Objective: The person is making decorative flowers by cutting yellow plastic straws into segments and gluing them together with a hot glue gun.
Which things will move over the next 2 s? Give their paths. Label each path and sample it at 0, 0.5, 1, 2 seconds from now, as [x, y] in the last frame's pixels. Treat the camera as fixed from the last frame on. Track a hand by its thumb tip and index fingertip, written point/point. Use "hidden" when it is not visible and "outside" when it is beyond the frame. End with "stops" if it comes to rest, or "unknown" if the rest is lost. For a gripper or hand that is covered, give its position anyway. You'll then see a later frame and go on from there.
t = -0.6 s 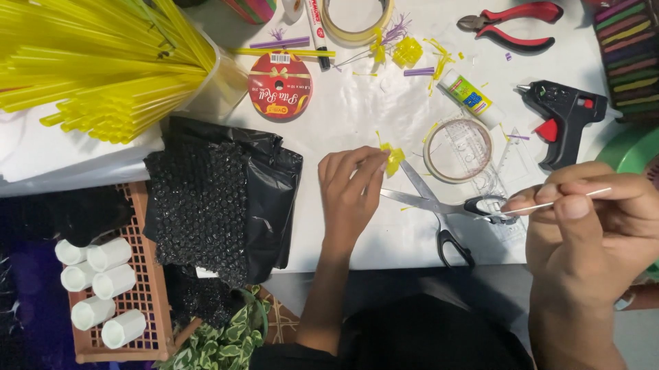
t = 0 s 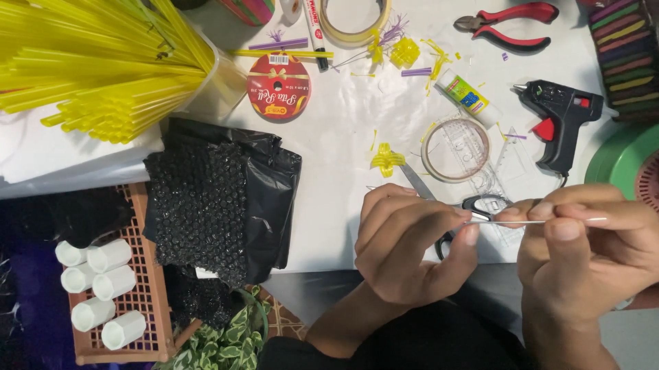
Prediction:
left hand: [470, 221]/[461, 223] [455, 223]/[462, 224] [457, 228]/[470, 224] [461, 227]/[469, 226]

